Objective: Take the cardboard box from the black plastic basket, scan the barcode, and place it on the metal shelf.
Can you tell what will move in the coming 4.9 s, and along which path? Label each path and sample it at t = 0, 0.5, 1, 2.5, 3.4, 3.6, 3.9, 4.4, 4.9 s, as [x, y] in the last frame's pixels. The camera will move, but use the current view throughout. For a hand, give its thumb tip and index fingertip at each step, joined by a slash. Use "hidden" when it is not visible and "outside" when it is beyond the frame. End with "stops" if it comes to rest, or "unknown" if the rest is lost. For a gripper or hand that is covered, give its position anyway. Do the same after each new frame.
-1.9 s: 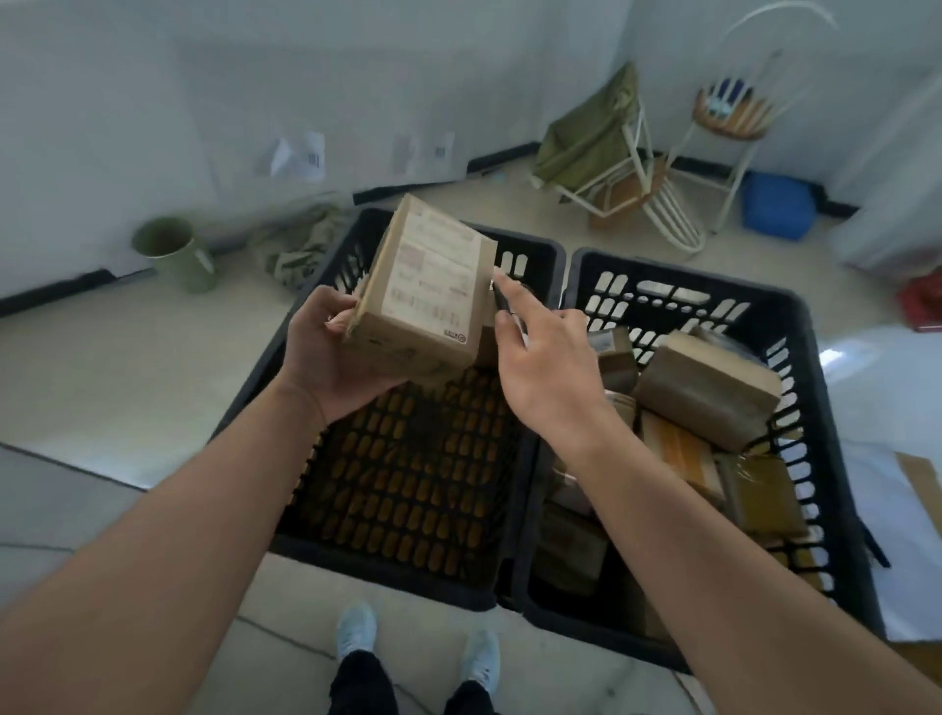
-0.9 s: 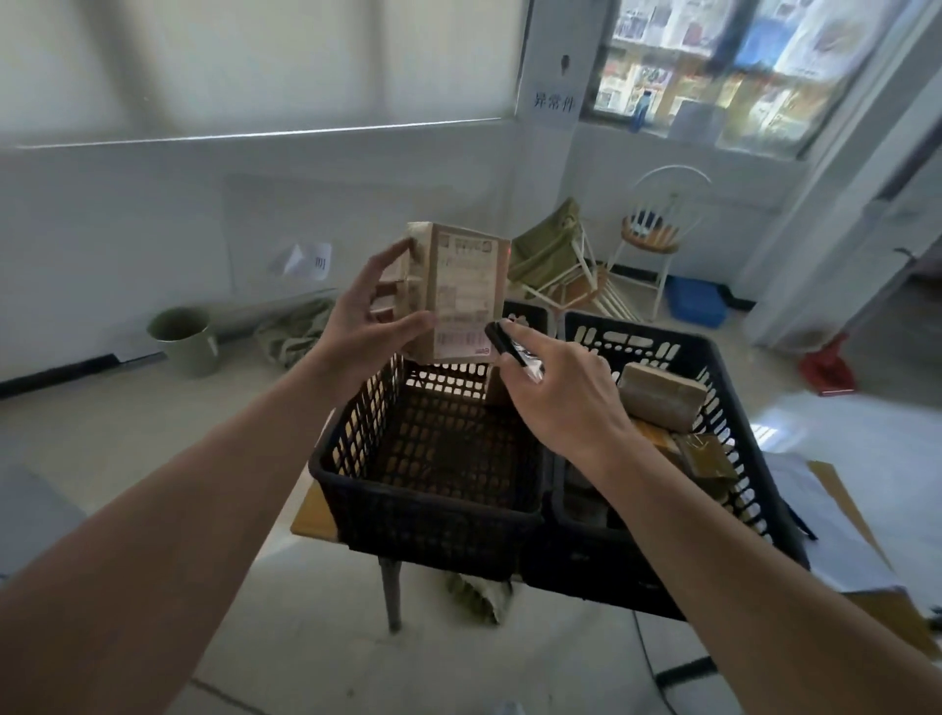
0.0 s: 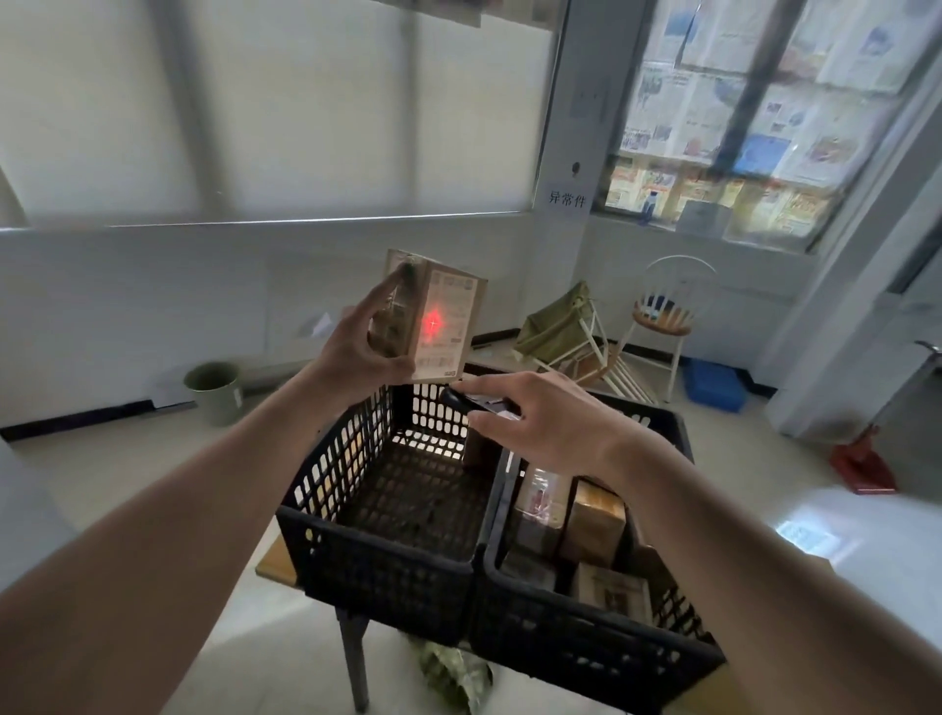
brown cardboard box with beige label: [430, 317] [399, 306] [333, 298] hidden hidden hidden hidden hidden hidden
black handheld barcode scanner: [477, 402] [453, 374] [427, 307] hidden hidden hidden hidden hidden hidden
left hand: [414, 373]/[406, 269] [382, 354]/[374, 258] [317, 356]/[306, 253] unknown
right hand: [471, 407]/[455, 371] [445, 379]/[437, 343] [417, 307]/[429, 267] unknown

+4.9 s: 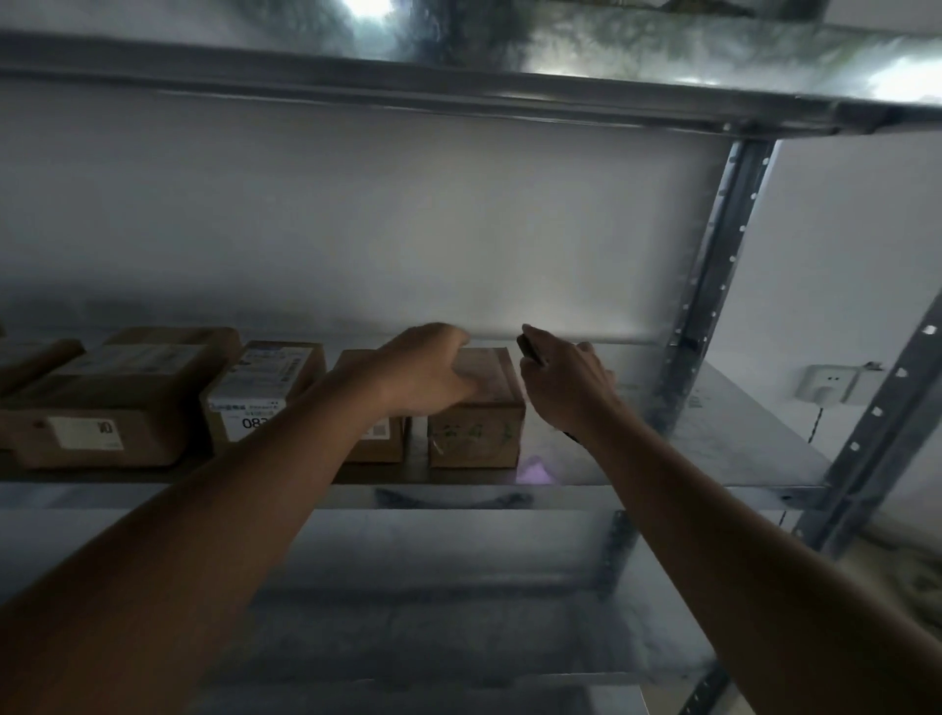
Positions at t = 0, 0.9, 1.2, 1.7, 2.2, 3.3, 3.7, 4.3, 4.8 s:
brown cardboard box with beige label: [477, 405] [522, 475] hidden hidden hidden hidden hidden hidden hidden
black handheld barcode scanner: [534, 357] outside outside outside outside outside outside outside outside
left hand: [482, 381]/[467, 354] outside outside outside outside outside outside outside outside
right hand: [529, 353]/[527, 318] outside outside outside outside outside outside outside outside

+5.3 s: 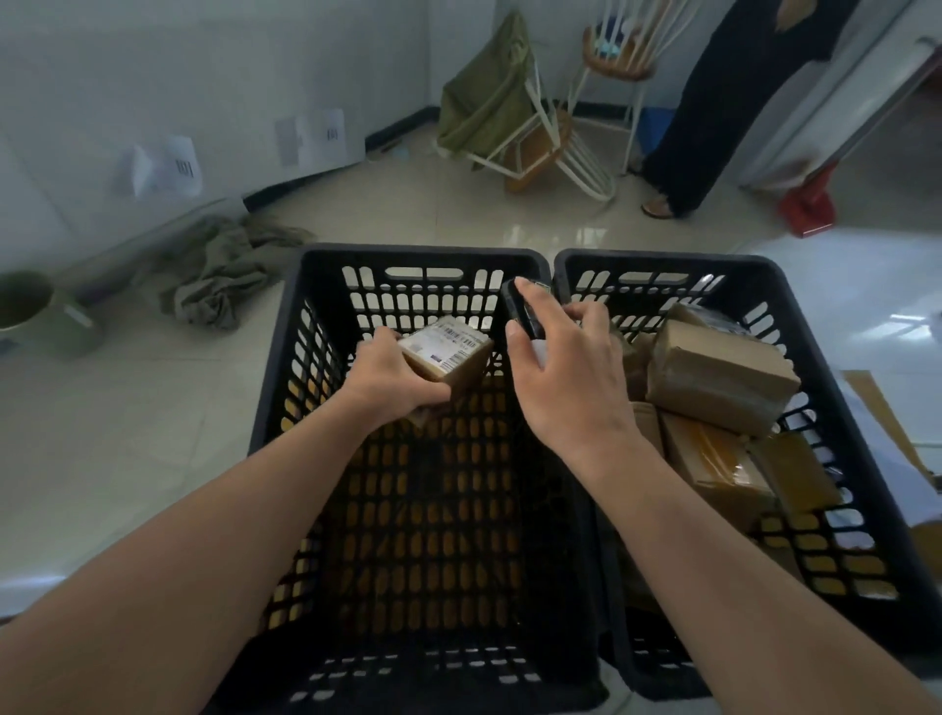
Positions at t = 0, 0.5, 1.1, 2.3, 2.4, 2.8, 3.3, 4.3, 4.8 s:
small cardboard box with white label: [445, 363] [436, 335] [456, 333] [351, 397] [356, 400] [351, 444] [289, 499] outside hidden
black handheld barcode scanner: [524, 313] [527, 290] [652, 361] [669, 662] [701, 679] outside outside outside hidden
left hand: [448, 395]/[404, 342] [428, 352]/[416, 294] [472, 376]/[418, 337] [345, 558]/[287, 413] [345, 565]/[297, 418] [352, 614]/[293, 499] outside/[141, 557] unknown
right hand: [512, 324]/[524, 274] [514, 286]/[528, 230] [646, 350]/[610, 281] [619, 680]/[526, 586] [633, 696]/[545, 605] outside outside unknown

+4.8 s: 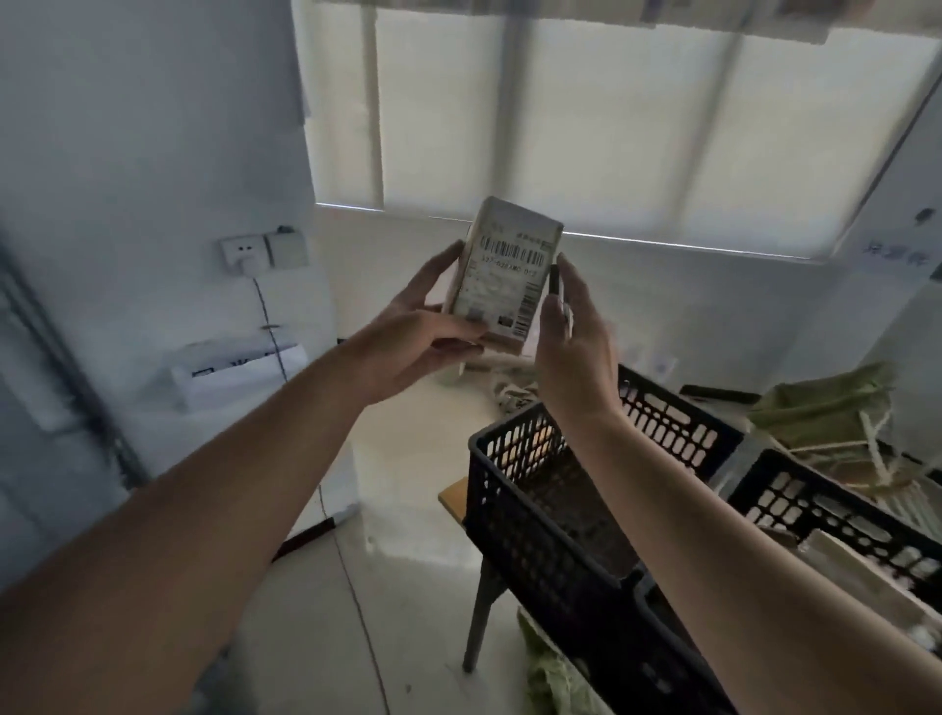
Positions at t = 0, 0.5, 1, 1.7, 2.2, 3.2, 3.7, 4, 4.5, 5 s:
small cardboard box with white label: [502, 276] [134, 322] outside outside outside outside outside outside outside hidden
black handheld barcode scanner: [559, 299] [254, 348] outside outside outside outside outside outside outside outside
left hand: [480, 347]/[470, 254] [166, 440]/[54, 276] outside outside outside outside outside outside outside outside
right hand: [554, 292]/[562, 247] [231, 327]/[227, 255] outside outside outside outside outside outside outside outside

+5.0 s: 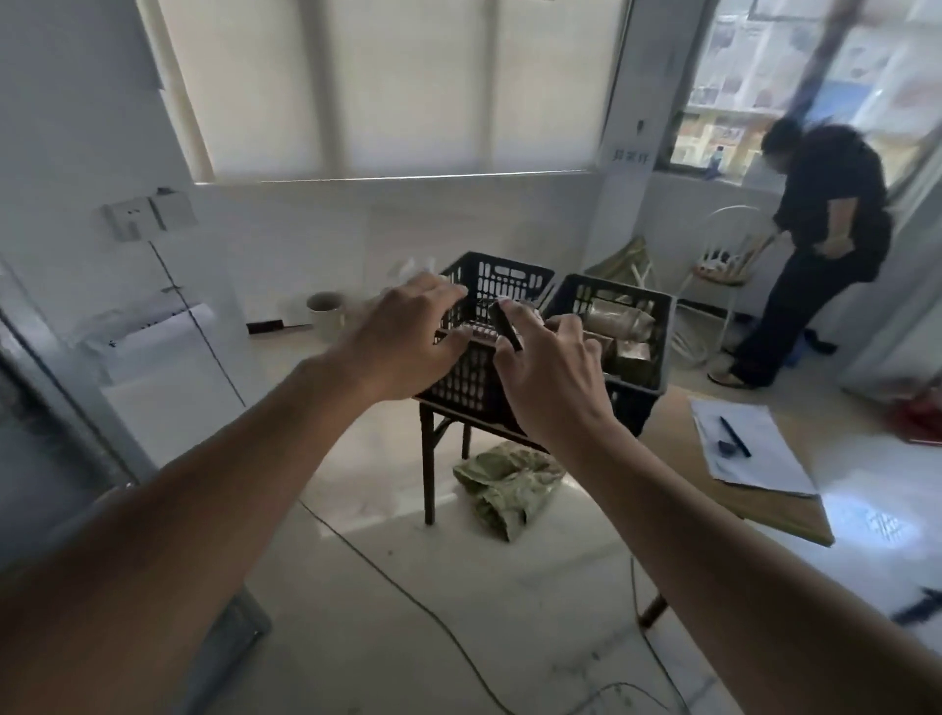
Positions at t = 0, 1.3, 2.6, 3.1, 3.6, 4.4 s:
taped cardboard box with printed label: [617, 320] [617, 320] [613, 307] [608, 282] [599, 282] [590, 286]
black handheld barcode scanner: [506, 326] [634, 313] [655, 306] [638, 298] [629, 292] [621, 289]
left hand: [469, 324]/[459, 286] [610, 314]/[611, 299] [620, 323]/[627, 293] [607, 280]/[604, 256] [587, 292]/[595, 263] [589, 284]/[581, 267]
right hand: [502, 334]/[508, 290] [631, 312]/[639, 302] [650, 308]/[660, 299] [635, 297]/[641, 286] [628, 290]/[631, 278] [618, 286]/[614, 276]

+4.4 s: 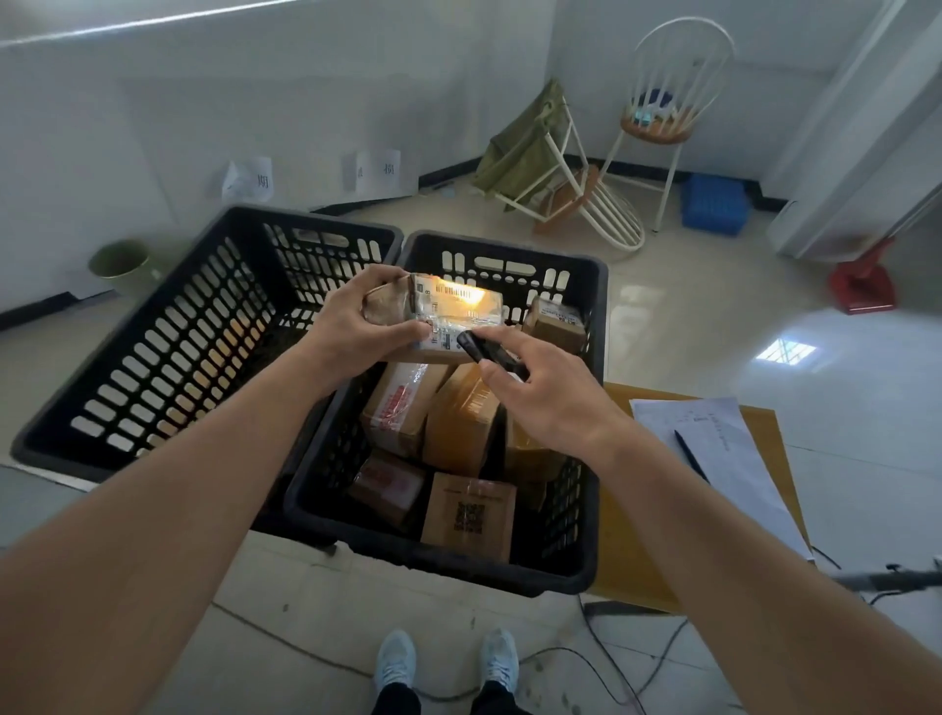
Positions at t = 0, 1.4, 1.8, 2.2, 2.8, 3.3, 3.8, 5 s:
taped cardboard box with printed label: [439, 317] [343, 223] [234, 185] outside hidden hidden hidden hidden
black handheld barcode scanner: [492, 355] [453, 288] [374, 273] [67, 340] hidden hidden hidden hidden
left hand: [430, 331]/[412, 281] [334, 257]/[296, 195] [252, 266]/[201, 172] outside unknown
right hand: [484, 356]/[476, 318] [432, 276]/[452, 226] [351, 219]/[353, 156] outside unknown

